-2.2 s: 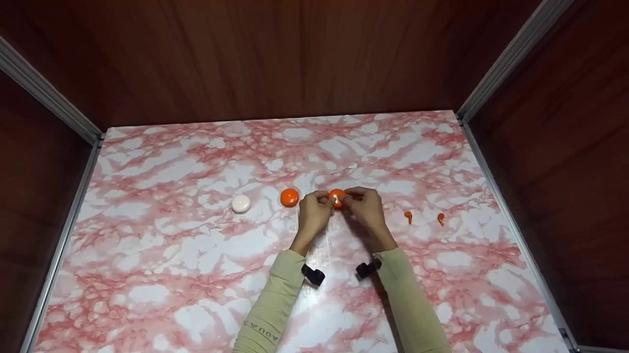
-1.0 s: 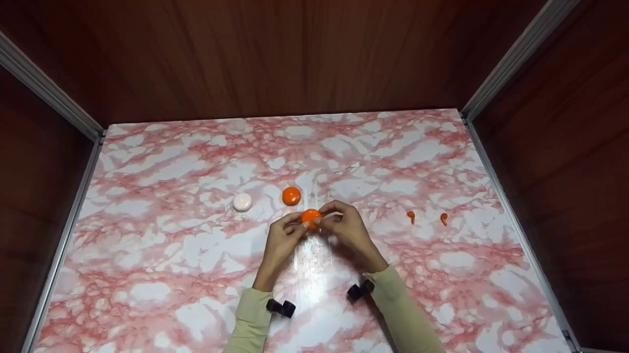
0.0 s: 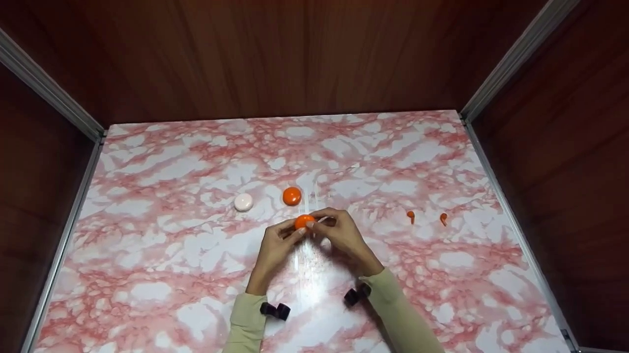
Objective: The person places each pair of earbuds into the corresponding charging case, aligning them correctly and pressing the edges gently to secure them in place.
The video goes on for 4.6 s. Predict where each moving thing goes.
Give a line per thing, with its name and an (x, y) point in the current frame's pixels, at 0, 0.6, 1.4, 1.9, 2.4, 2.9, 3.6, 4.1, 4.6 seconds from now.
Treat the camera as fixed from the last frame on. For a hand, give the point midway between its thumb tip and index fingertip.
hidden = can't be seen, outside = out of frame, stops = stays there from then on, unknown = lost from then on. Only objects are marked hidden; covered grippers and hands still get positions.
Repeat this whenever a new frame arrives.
right hand: (312, 217) (311, 217) (315, 215) (316, 216) (331, 210) (371, 203) (410, 202) (412, 215) (415, 214)

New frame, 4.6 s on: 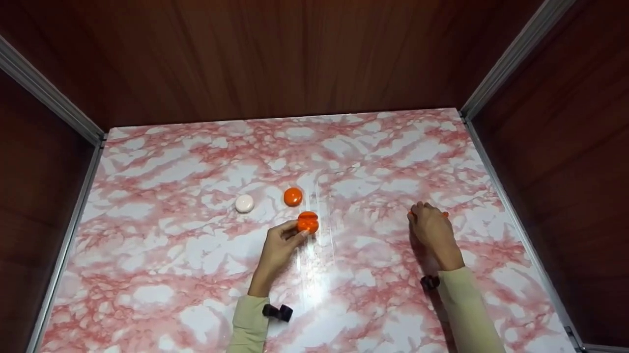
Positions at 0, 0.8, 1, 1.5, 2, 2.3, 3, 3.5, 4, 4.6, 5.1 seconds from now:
orange earbud: (411, 215) (388, 209) (379, 207) (357, 206) (328, 212) (316, 216) (306, 220) hidden hidden hidden hidden
right hand: (417, 213) (390, 206) (381, 205) (356, 199) (329, 211) (320, 214) (312, 217) (309, 221) (310, 221) (333, 210) (377, 199)

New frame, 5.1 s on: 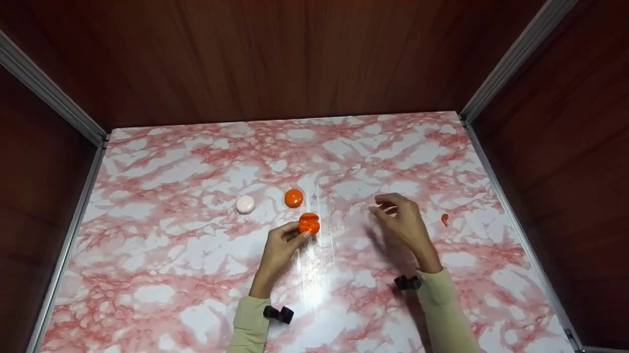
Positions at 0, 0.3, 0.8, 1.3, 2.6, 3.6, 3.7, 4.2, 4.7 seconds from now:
orange earbud: (444, 219) hidden hidden hidden hidden (411, 210) (406, 209) (382, 206) (359, 205)
right hand: (377, 201) (403, 200) (434, 200) (446, 205) (449, 219) (412, 207) (408, 206) (383, 203) (362, 202)

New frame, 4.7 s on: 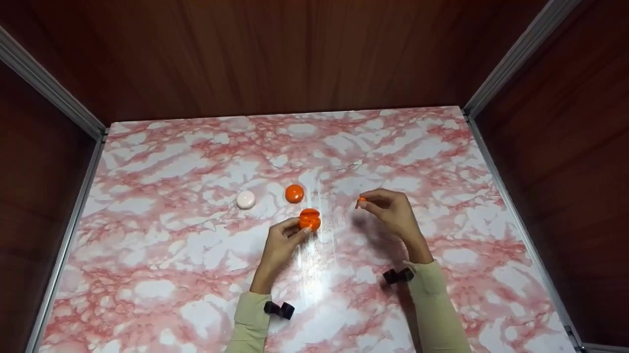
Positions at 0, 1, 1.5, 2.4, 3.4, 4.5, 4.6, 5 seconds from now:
orange earbud: (361, 201) (327, 209) (323, 212) (318, 219) hidden hidden hidden hidden
right hand: (363, 198) (332, 206) (326, 209) (324, 217) (327, 206) (320, 210) stops

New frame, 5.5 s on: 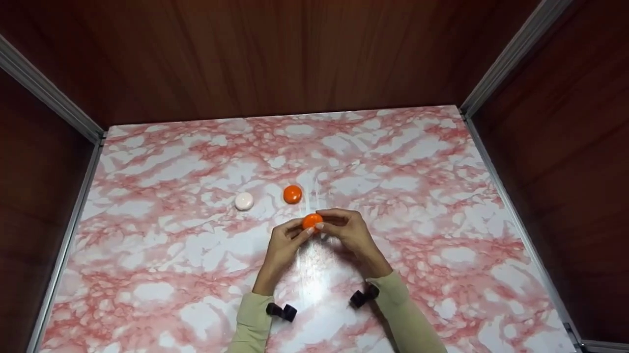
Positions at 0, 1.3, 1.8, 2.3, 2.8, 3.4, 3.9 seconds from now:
orange round charging case: (313, 222) (337, 196) stops
left hand: (318, 221) (338, 195) (342, 189) (340, 190) (340, 190) (339, 190) (330, 187)
right hand: (322, 215) (347, 189) (352, 183) (348, 185) (348, 184) (351, 183) (371, 174)

